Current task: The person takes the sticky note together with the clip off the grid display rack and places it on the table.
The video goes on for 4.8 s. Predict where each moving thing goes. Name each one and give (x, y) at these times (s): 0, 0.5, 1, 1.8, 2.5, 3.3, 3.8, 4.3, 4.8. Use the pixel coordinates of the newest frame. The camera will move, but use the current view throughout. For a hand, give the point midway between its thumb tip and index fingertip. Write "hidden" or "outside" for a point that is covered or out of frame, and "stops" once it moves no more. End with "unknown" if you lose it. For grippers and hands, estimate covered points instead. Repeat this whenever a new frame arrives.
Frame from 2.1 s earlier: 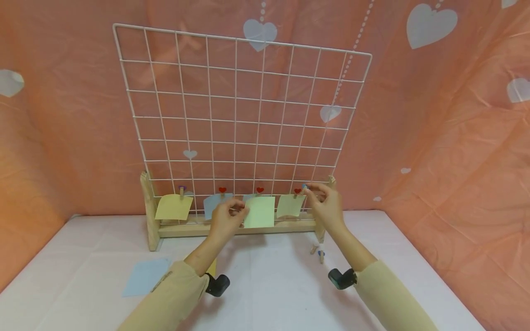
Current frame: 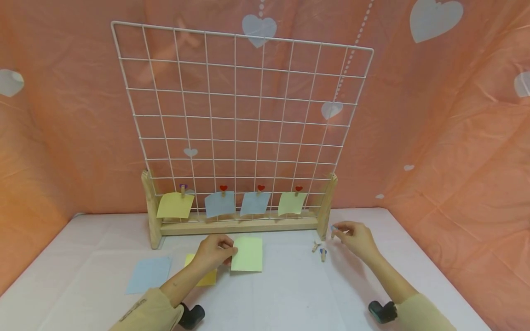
light green sticky note: (247, 255) (243, 265) (239, 268) (237, 265) (243, 261) stops
wooden clip with pale blue top: (334, 231) (335, 245) (337, 252) stops
left hand: (232, 251) (230, 258) (226, 264) (226, 261) (233, 240) (253, 219) (265, 211) (274, 210) (277, 207)
right hand: (331, 229) (333, 240) (335, 247) (334, 244) (321, 221) (311, 201) (304, 192) (298, 187) (294, 187)

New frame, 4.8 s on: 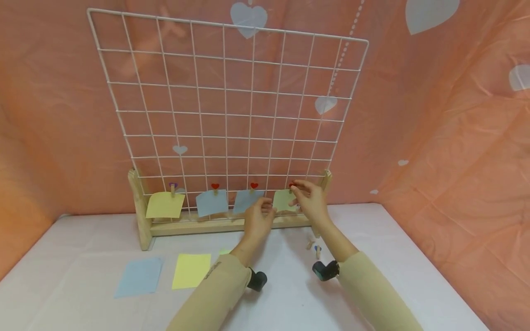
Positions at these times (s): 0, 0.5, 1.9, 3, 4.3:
curled light green sticky note: (285, 200) (286, 202) (279, 222) (271, 239) (275, 259)
wooden clip with red heart: (292, 188) (291, 187) (308, 196) (318, 219) (330, 233)
left hand: (271, 205) (272, 206) (263, 225) (255, 241) (259, 258)
right hand: (288, 184) (288, 185) (304, 195) (315, 218) (327, 234)

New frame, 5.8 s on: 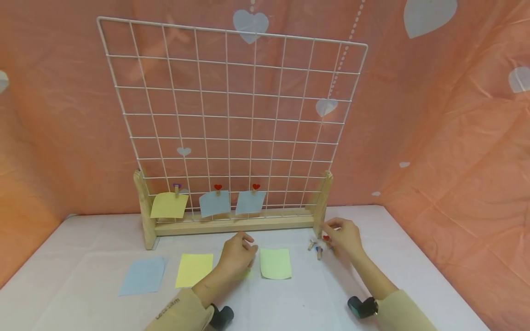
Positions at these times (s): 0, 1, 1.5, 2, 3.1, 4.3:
light blue sticky note: (250, 202) (250, 202) (250, 202) (250, 202) (250, 204) (246, 225)
wooden clip with red heart: (256, 188) (256, 188) (256, 188) (256, 188) (256, 189) (275, 199)
left hand: (252, 246) (234, 216) (231, 208) (234, 203) (235, 205) (230, 228)
right hand: (320, 226) (280, 209) (269, 198) (256, 187) (250, 186) (270, 198)

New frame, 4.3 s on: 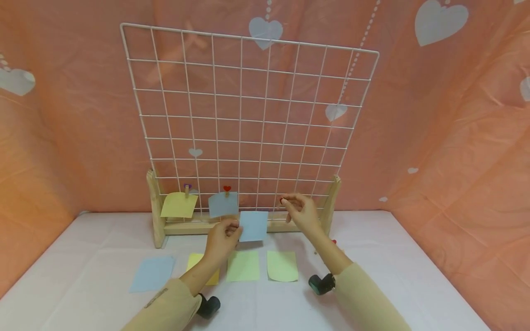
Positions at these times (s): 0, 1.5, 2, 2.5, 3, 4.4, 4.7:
light blue sticky note: (253, 226) (229, 253) (220, 261) (207, 271) (192, 283) (144, 312) (142, 316)
wooden clip with red heart: (282, 201) (309, 238) (314, 249) (315, 255) stops
left hand: (238, 229) (212, 257) (203, 264) (189, 273) (174, 283) (126, 315) (122, 320)
right hand: (278, 200) (304, 237) (310, 246) (311, 252) (313, 255) (303, 247) (298, 244)

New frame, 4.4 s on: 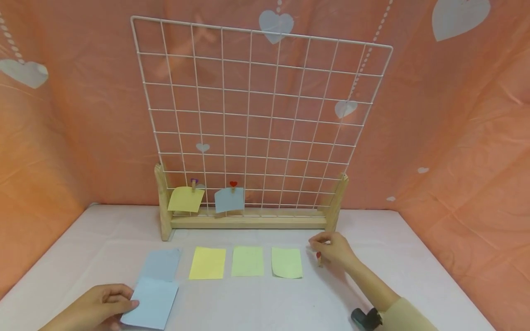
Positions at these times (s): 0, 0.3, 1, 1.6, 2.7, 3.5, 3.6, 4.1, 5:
left hand: (133, 306) (129, 311) (124, 312) (140, 282) (184, 225) (205, 203) (206, 202) (212, 200) (213, 199)
right hand: (308, 244) (304, 242) (288, 237) (272, 227) (249, 201) (233, 188) (233, 187) (230, 183) (229, 185)

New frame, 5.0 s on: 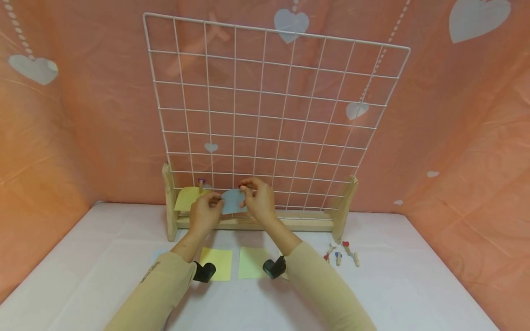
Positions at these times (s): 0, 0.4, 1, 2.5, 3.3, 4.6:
light blue sticky note: (234, 201) (234, 203) (234, 209) (225, 241) (221, 257) (208, 283)
wooden clip with red heart: (242, 188) (246, 187) (252, 191) (283, 216) (298, 225) (324, 242)
left hand: (220, 199) (217, 201) (217, 207) (210, 236) (208, 251) (194, 279)
right hand: (236, 186) (241, 184) (249, 187) (280, 213) (293, 222) (320, 241)

